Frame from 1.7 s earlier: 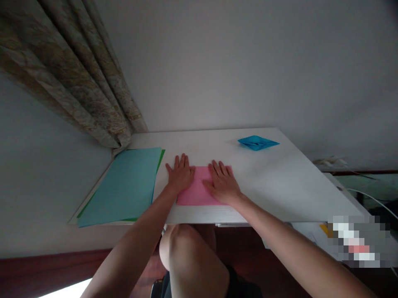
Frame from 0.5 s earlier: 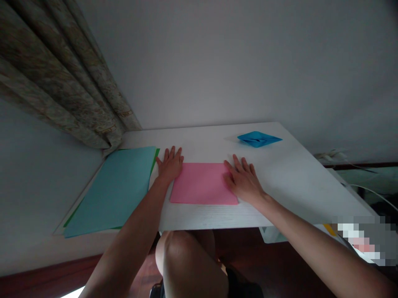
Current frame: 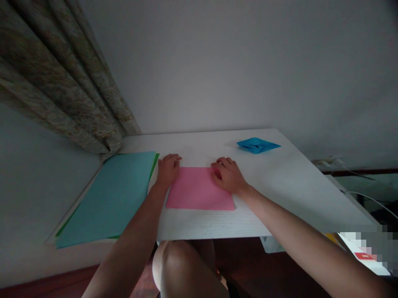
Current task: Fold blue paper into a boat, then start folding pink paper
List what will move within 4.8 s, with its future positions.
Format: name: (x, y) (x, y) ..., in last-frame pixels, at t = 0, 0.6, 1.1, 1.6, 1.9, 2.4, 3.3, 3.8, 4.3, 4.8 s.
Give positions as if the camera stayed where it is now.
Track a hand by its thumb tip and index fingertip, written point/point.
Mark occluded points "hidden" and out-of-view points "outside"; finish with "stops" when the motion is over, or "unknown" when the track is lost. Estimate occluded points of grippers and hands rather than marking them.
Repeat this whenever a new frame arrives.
pink paper sheet: (200, 188) (198, 164) (198, 175) (194, 170) (188, 164) (197, 169) (200, 168) (198, 172) (199, 166) (204, 178)
left hand: (178, 162)/(183, 158) (177, 152)/(166, 143) (192, 168)/(192, 167) (188, 163)/(187, 162) (183, 157)/(181, 157) (190, 164)/(189, 164) (189, 166)/(189, 163) (185, 164)/(184, 161) (175, 150)/(178, 153) (187, 160)/(188, 165)
right hand: (215, 173)/(213, 166) (212, 155)/(211, 158) (203, 159)/(205, 165) (203, 159)/(204, 163) (201, 163)/(204, 165) (204, 163)/(203, 163) (208, 164)/(206, 159) (209, 167)/(208, 164) (211, 157)/(209, 159) (214, 153)/(215, 159)

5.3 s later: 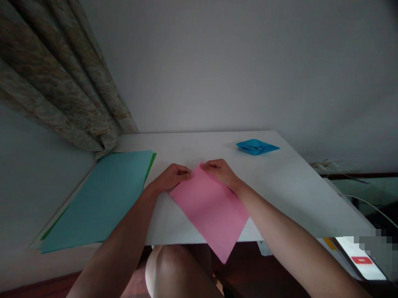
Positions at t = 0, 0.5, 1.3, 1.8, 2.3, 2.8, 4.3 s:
pink paper sheet: (211, 207) (209, 214) (186, 184) (186, 183) (208, 214) (182, 181) (196, 172)
left hand: (194, 176)/(192, 182) (196, 174)/(188, 184) (167, 157)/(169, 161) (166, 157)/(169, 162) (199, 169)/(196, 176) (165, 154)/(167, 158) (190, 167)/(189, 166)
right hand: (200, 165)/(205, 175) (197, 168)/(199, 176) (205, 173)/(206, 175) (205, 169)/(208, 174) (205, 166)/(206, 171) (206, 176)/(208, 179) (205, 168)/(205, 168)

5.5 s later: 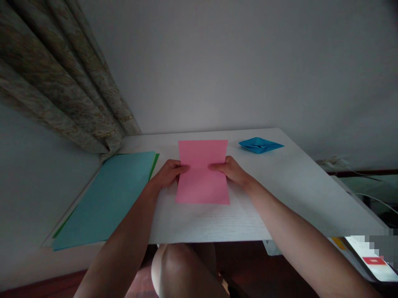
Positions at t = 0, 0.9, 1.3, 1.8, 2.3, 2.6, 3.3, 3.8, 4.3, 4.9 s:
pink paper sheet: (203, 171) (196, 167) (195, 163) (198, 164) (198, 166) (198, 168) stops
left hand: (190, 168)/(190, 169) (188, 162)/(186, 156) (187, 159)/(181, 153) (191, 163)/(186, 154) (182, 157)/(179, 158) (182, 159)/(179, 161) (184, 166)/(181, 168) (182, 167)/(180, 170) (183, 170)/(178, 174) (183, 169)/(179, 174)
right hand: (209, 168)/(207, 165) (213, 162)/(210, 148) (211, 158)/(214, 160) (211, 158)/(215, 161) (208, 162)/(212, 165) (208, 164)/(212, 167) (209, 165)/(214, 170) (211, 169)/(214, 170) (212, 170)/(212, 170) (214, 170)/(217, 172)

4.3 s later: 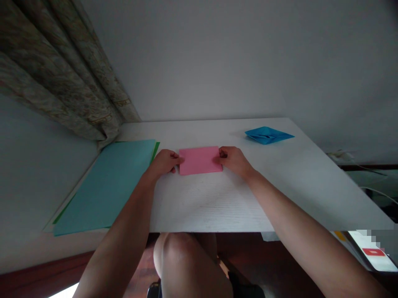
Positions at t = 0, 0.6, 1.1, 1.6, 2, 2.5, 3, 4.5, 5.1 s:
left hand: (184, 160)/(180, 164) (185, 158)/(180, 163) (199, 173)/(199, 169) (196, 168)/(197, 165) (196, 170)/(198, 166) (196, 170)/(197, 167) (197, 170)/(197, 168) (205, 169)/(217, 166) (202, 171)/(218, 166)
right hand: (216, 160)/(216, 160) (217, 161)/(221, 162) (218, 161)/(221, 162) (217, 160)/(219, 163) (218, 160)/(219, 163) (217, 161)/(220, 163) (218, 162)/(218, 162) (215, 170)/(220, 139) (219, 146)/(221, 156)

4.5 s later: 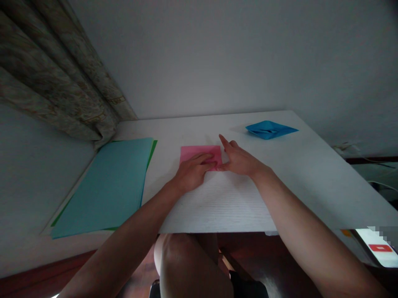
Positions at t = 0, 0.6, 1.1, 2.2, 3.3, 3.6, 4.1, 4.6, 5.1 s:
pink paper sheet: (200, 155) (200, 154) (201, 155) (202, 155) (199, 158) (200, 157) (201, 160) (194, 136) (201, 130)
left hand: (205, 167)/(217, 164) (201, 169)/(218, 163) (202, 169)/(219, 163) (203, 164)/(209, 155) (193, 158)/(197, 148) (191, 158)/(193, 147) (188, 158)/(190, 146) (194, 147)/(194, 149) (195, 147)/(195, 154)
right hand: (214, 168)/(219, 135) (218, 142)/(220, 153) (218, 144)/(220, 147) (212, 163)/(202, 152) (205, 162)/(196, 150) (209, 157)/(204, 148) (215, 154)/(215, 145) (202, 150)/(207, 159) (200, 151)/(206, 159)

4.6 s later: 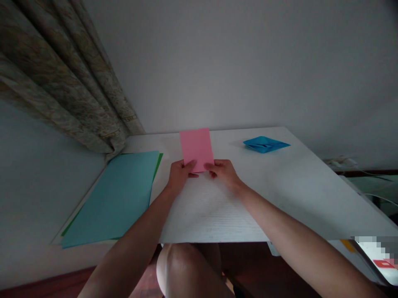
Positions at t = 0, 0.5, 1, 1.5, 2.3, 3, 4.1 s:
pink paper sheet: (197, 150) (203, 145) (206, 143) (207, 144) (200, 143) (203, 144) (199, 143)
left hand: (198, 160)/(197, 162) (199, 160)/(198, 166) (204, 167)/(201, 171) (203, 165)/(199, 177) (199, 162)/(194, 176) (202, 164)/(197, 177) (198, 162)/(195, 176)
right hand: (205, 162)/(209, 171) (203, 164)/(208, 171) (201, 169)/(206, 175) (201, 167)/(208, 173) (223, 150)/(227, 157) (201, 170)/(207, 173) (204, 165)/(208, 170)

